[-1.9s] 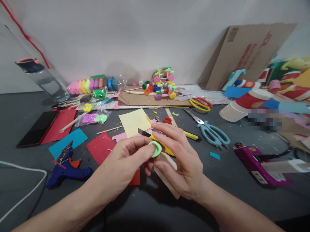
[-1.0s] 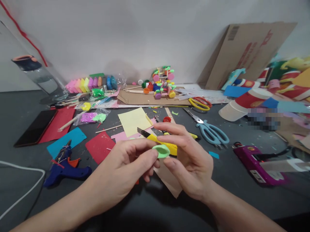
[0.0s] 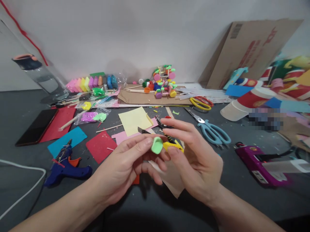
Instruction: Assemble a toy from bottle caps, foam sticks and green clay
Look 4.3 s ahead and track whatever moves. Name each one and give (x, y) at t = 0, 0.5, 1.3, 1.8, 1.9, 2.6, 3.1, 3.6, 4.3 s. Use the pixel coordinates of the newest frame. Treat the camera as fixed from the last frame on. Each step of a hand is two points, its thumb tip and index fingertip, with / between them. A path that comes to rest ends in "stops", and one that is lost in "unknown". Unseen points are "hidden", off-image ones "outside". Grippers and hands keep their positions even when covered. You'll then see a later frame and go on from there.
left hand: (159, 135)/(169, 146) (159, 136)/(171, 137) (160, 140)/(158, 145) (159, 140)/(159, 146) (159, 140)/(159, 146) (160, 141)/(163, 141) (163, 142)/(164, 144) (164, 143)/(160, 149) (163, 138)/(162, 144)
right hand: (167, 147)/(160, 136) (161, 156)/(155, 148) (163, 151)/(155, 142) (163, 152)/(155, 143) (164, 152)/(156, 142) (150, 154)/(151, 138) (154, 153)/(151, 138) (156, 155)/(150, 137) (154, 158)/(149, 136)

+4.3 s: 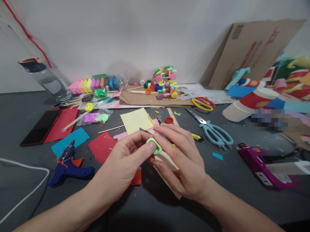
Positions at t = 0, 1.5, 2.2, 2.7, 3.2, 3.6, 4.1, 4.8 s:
left hand: (165, 138)/(164, 145) (166, 144)/(166, 149) (167, 142)/(166, 148) (166, 149)/(171, 146) (162, 143)/(169, 150) (163, 146)/(165, 148) (162, 147)/(162, 151) (165, 147)/(163, 148)
right hand: (156, 159)/(151, 137) (156, 163)/(153, 137) (156, 155)/(152, 137) (156, 164)/(149, 135) (151, 174)/(153, 125) (148, 177)/(149, 127) (144, 175)/(149, 128) (147, 167)/(149, 131)

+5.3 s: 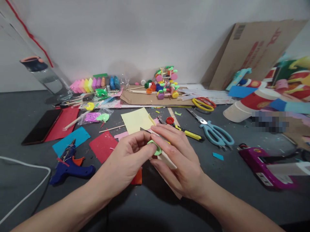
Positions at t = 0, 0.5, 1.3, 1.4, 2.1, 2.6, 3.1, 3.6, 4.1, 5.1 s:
small hollow piece of green clay: (155, 147) (156, 145) (159, 146) (159, 147) (157, 148) (157, 148) (157, 148) (157, 148) (155, 152) (160, 151)
left hand: (166, 147)/(167, 144) (160, 141)/(166, 142) (166, 143)/(166, 147) (166, 145)/(165, 149) (162, 146)/(166, 150) (164, 148)/(169, 148) (164, 143)/(166, 149) (163, 145)/(168, 150) (155, 154)/(162, 156) (169, 148)/(179, 150)
right hand: (153, 158)/(150, 137) (154, 152)/(154, 137) (160, 150)/(156, 139) (160, 152)/(155, 140) (163, 151)/(148, 140) (159, 160)/(149, 137) (156, 170)/(148, 137) (159, 164)/(149, 138) (160, 152)/(154, 148) (156, 158)/(152, 139)

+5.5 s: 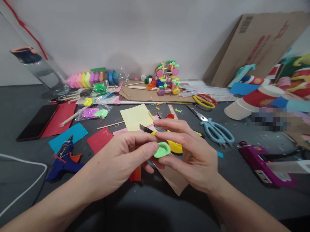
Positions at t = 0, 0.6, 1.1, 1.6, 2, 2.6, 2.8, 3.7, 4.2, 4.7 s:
small hollow piece of green clay: (162, 150) (169, 148) (170, 153) (171, 151) (169, 152) (168, 152) (167, 151) (171, 155) (167, 147) (167, 147)
left hand: (171, 150)/(183, 155) (170, 145)/(185, 139) (172, 154)/(192, 149) (167, 141)/(186, 152) (168, 145)/(185, 147) (175, 159)/(185, 135) (174, 158)/(187, 138) (175, 162)/(193, 147) (170, 152)/(184, 136) (169, 148)/(180, 135)
right hand: (156, 157)/(153, 136) (166, 155)/(163, 140) (160, 164)/(158, 145) (170, 160)/(158, 141) (174, 151)/(164, 142) (171, 146)/(169, 146) (170, 148)/(165, 144) (176, 144)/(172, 144) (177, 144)/(174, 139) (169, 153)/(167, 150)

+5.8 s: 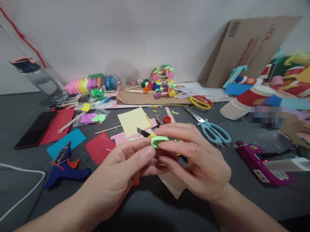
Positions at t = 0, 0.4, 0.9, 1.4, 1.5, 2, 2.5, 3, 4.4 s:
small hollow piece of green clay: (159, 142) (158, 143) (158, 148) (158, 148) (158, 148) (156, 150) (154, 151) stops
left hand: (162, 145)/(178, 137) (160, 140)/(172, 139) (159, 145)/(173, 144) (158, 144)/(168, 144) (158, 144)/(169, 144) (158, 146)/(167, 146) (159, 148)/(161, 155) (160, 145)/(159, 155) (161, 147)/(169, 151)
right hand: (161, 155)/(157, 151) (159, 157)/(159, 137) (160, 155)/(157, 141) (160, 153)/(157, 143) (160, 155)/(157, 143) (158, 155)/(154, 143) (159, 158)/(149, 143) (157, 159)/(149, 141) (156, 173)/(147, 133)

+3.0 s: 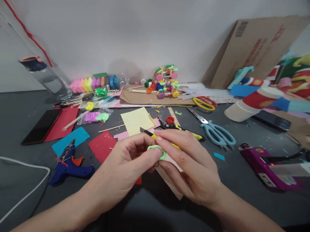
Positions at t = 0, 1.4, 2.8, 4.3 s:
left hand: (166, 145)/(164, 155) (166, 147)/(174, 151) (165, 146)/(167, 146) (167, 148)/(164, 156)
right hand: (161, 159)/(154, 141) (161, 173)/(153, 133) (148, 181)/(153, 132) (153, 170)/(150, 131)

